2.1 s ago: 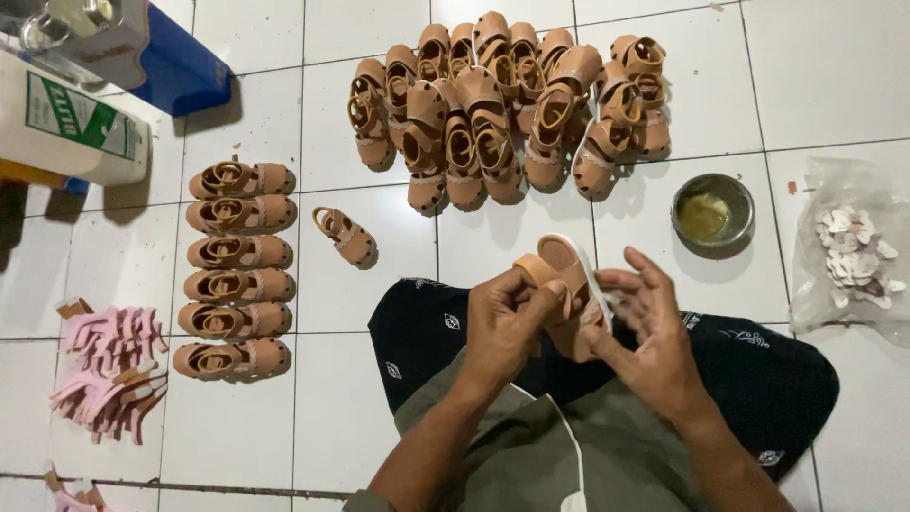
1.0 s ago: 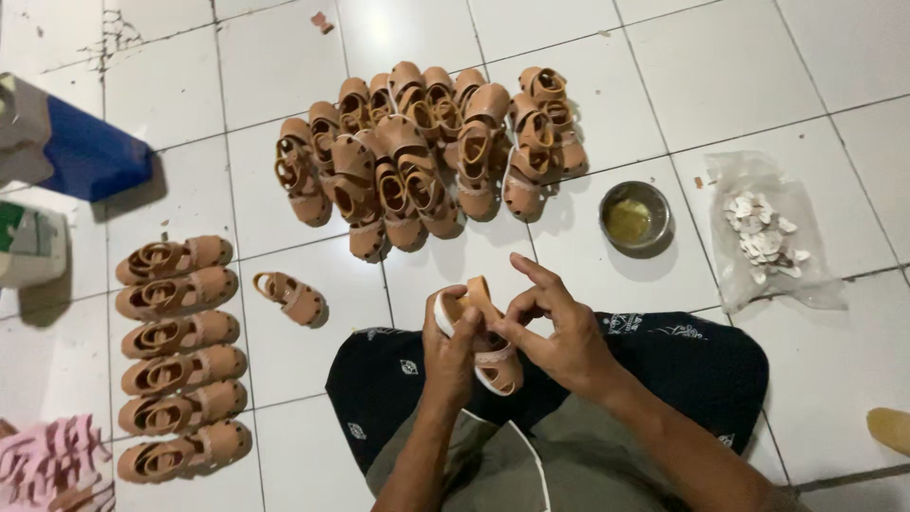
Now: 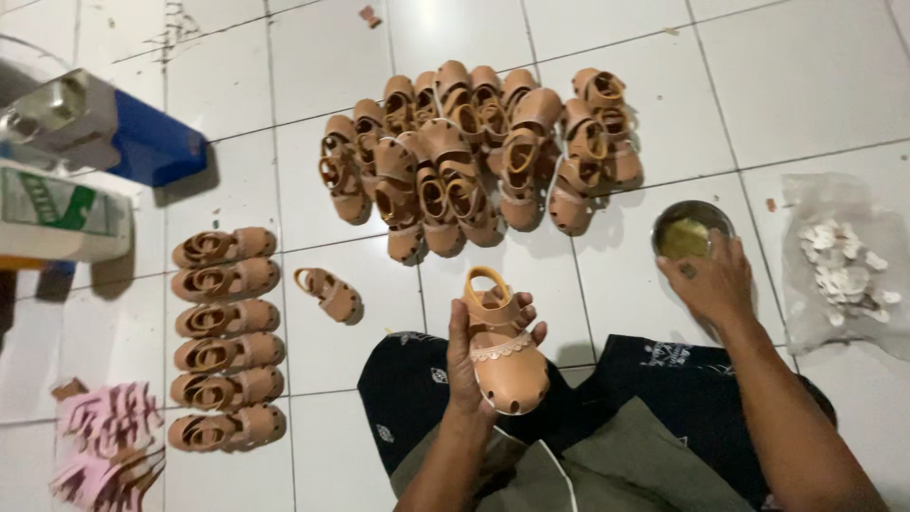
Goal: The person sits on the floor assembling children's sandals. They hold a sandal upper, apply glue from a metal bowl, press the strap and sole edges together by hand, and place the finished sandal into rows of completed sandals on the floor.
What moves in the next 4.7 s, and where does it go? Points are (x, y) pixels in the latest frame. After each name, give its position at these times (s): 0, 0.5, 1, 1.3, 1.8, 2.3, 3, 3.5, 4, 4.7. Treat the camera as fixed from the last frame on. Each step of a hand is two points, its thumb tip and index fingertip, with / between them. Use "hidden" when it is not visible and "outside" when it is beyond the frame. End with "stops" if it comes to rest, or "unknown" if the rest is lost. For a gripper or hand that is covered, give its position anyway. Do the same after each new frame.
tan child's sandal: (503, 348) (495, 410) (485, 430) (487, 434) (496, 427) (489, 428) (496, 424) (504, 420) (509, 446) (510, 368)
left hand: (451, 301)/(504, 291) (428, 351)/(481, 317) (420, 367)/(467, 344) (423, 371)/(463, 347) (436, 373)/(469, 344) (443, 378)/(471, 358) (462, 369)/(481, 360) (465, 362)/(485, 363) (466, 368)/(502, 365) (474, 352)/(470, 327)
right hand: (642, 249)/(660, 254) (603, 474)/(572, 359) outside/(515, 405) outside/(508, 405) (585, 500)/(517, 394) (537, 508)/(518, 400) (579, 453)/(549, 409) (584, 410)/(545, 404) (574, 413)/(544, 415) (521, 410)/(555, 319)

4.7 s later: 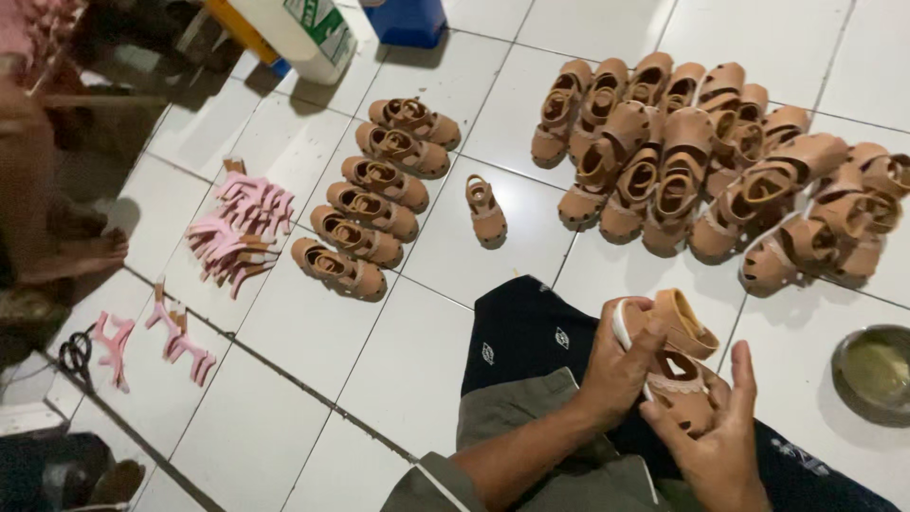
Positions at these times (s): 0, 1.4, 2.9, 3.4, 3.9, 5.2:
tan child's sandal: (671, 364) (691, 392) (287, 324) (285, 312) (302, 299) hidden
tan child's sandal: (485, 210) (594, 274) (274, 309) (271, 298) (283, 283) hidden
tan child's sandal: (732, 216) (732, 216) hidden hidden hidden (762, 203)
tan child's sandal: (796, 166) (796, 166) hidden hidden hidden (833, 146)
left hand: (660, 327)/(651, 306) (534, 240)/(579, 221) (279, 293)/(293, 288) (279, 297)/(294, 296) (289, 293)/(284, 295) (632, 349)/(639, 367)
right hand: (653, 408)/(740, 348) (672, 430)/(791, 377) unknown

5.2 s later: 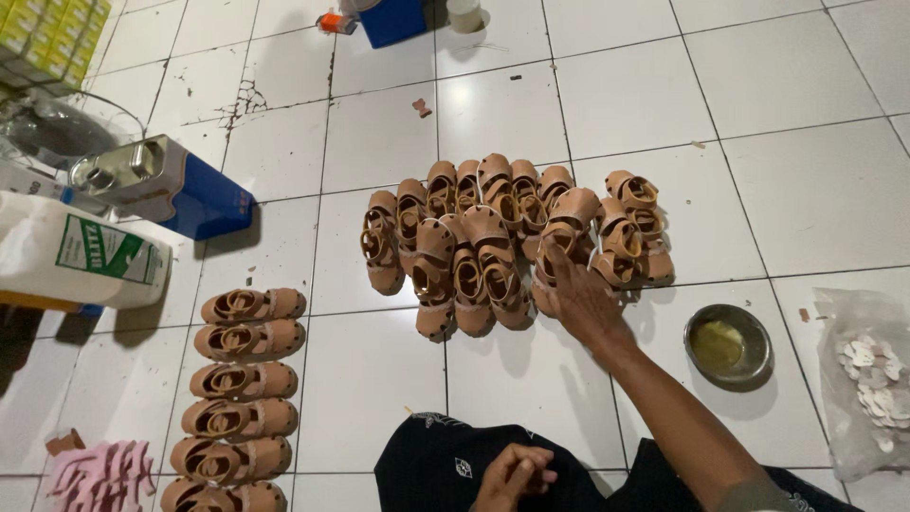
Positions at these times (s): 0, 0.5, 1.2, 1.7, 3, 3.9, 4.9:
tan child's sandal: (552, 280) (552, 365) (522, 398) (582, 501) outside outside (541, 491)
tan child's sandal: (570, 220) (550, 298) (611, 397) stops
left hand: (531, 445)/(547, 458) (498, 371)/(508, 368) (466, 381)/(479, 373) (551, 451)/(558, 455) outside (555, 478)/(564, 492) (500, 435)/(523, 434)
right hand: (546, 285)/(549, 214) (561, 357)/(551, 293) (561, 414)/(589, 343) (597, 473)/(637, 385) outside/(716, 492) outside/(667, 430) (705, 364)/(741, 331)

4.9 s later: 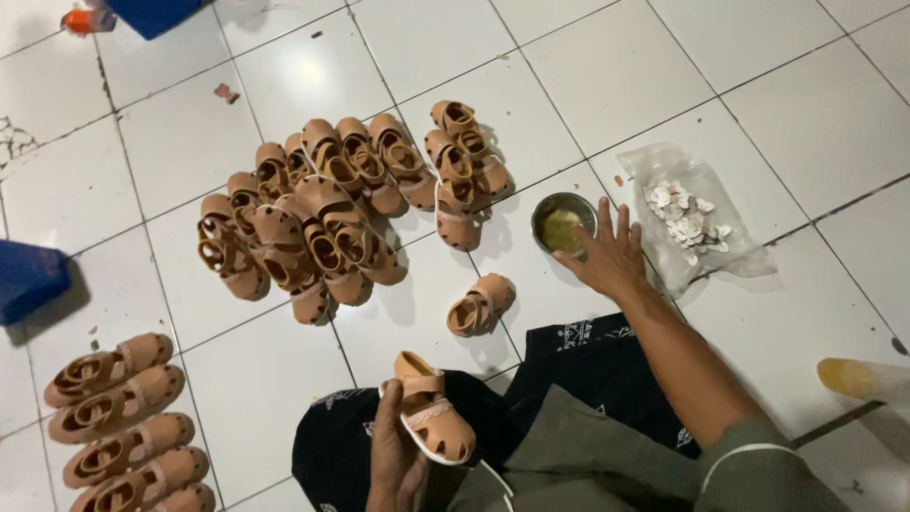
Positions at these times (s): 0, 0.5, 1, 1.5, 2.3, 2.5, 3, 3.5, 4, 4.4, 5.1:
tan child's sandal: (431, 412) (416, 407) (421, 406) (434, 432) (440, 437) (445, 429) (437, 431) (441, 433) (447, 398) (413, 384) (237, 425)
tan child's sandal: (481, 304) (481, 304) (481, 304) (481, 304) (481, 304) (481, 304) (481, 304) (481, 304) (481, 304) (481, 304) (460, 317)
left hand: (387, 382)/(413, 372) (374, 370)/(408, 356) (347, 379)/(389, 349) (371, 433)/(384, 381) (363, 417)/(390, 382) (370, 413)/(393, 376) (378, 411)/(394, 381) (390, 403)/(406, 381) (374, 406)/(383, 377) (381, 424)/(374, 396) (211, 437)/(198, 444)
right hand: (537, 249)/(561, 211) (535, 240)/(560, 232) (522, 350)/(485, 328) (441, 433)/(460, 340) (515, 429)/(434, 416) (507, 458)/(438, 413) (495, 502)/(453, 419) (497, 494)/(455, 423) (482, 449)/(465, 346) (446, 415)/(436, 340) (433, 340)/(417, 282)

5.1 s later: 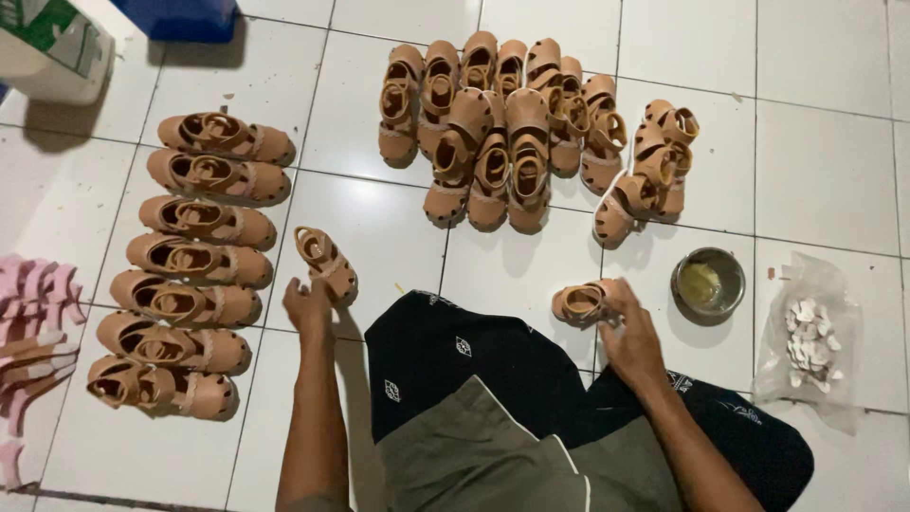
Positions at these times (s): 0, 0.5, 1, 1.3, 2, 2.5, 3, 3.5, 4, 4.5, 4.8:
tan child's sandal: (589, 302) (574, 317) (583, 347) (556, 354) (531, 367) (562, 363) (563, 387) (578, 383) (580, 383) (574, 381) (568, 356)
left hand: (315, 262)/(294, 261) (541, 322)/(518, 280) (605, 358)/(588, 313) (572, 348)/(561, 310) (558, 323)/(566, 319) (559, 317)/(595, 305) (557, 342)/(602, 328) (582, 348)/(602, 330) (608, 351)/(608, 342) (595, 346)/(600, 344) (577, 337)/(566, 321)
right hand: (585, 309)/(613, 249) (602, 321)/(627, 257) (645, 372)/(693, 307) (647, 353)/(688, 300) (711, 280)/(737, 285) (771, 405)/(679, 349) (749, 447)/(635, 378) (706, 476)/(655, 386) (644, 480)/(646, 398) (642, 472)/(648, 392) (606, 427)/(645, 331)

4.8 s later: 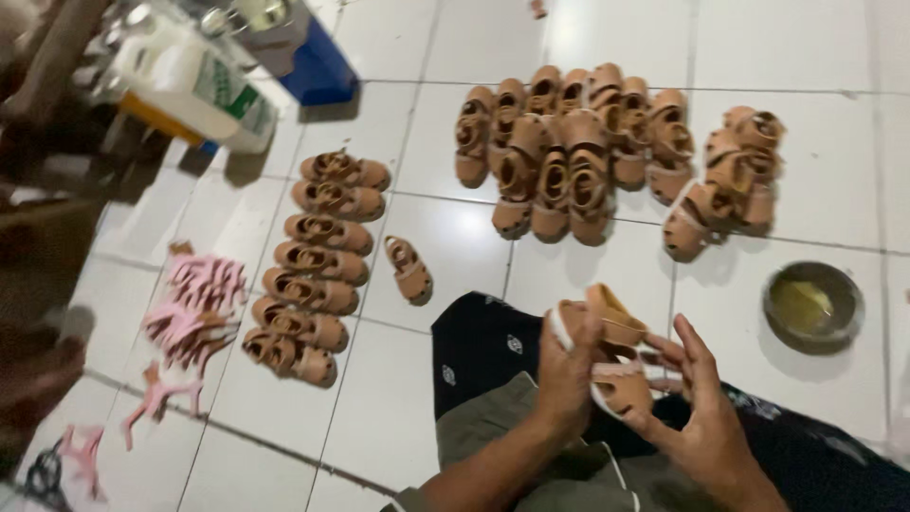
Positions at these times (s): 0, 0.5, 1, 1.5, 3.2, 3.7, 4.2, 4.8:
tan child's sandal: (409, 269) (402, 268) (407, 297) (467, 308) (211, 408) (214, 408) (210, 391) (233, 366)
tan child's sandal: (609, 353) (627, 335) (563, 346) (520, 361) (244, 419) (257, 417) (260, 404) (275, 380)
left hand: (589, 318)/(590, 310) (425, 269)/(379, 273) (359, 282)/(396, 266) (412, 299)/(468, 279) (246, 396)/(217, 399) (273, 388)/(252, 391) (277, 381)/(248, 378) (386, 299)/(376, 289)
right hand: (626, 412)/(675, 325) (619, 365)/(682, 300) (577, 385)/(627, 301) (541, 400)/(582, 311) unknown

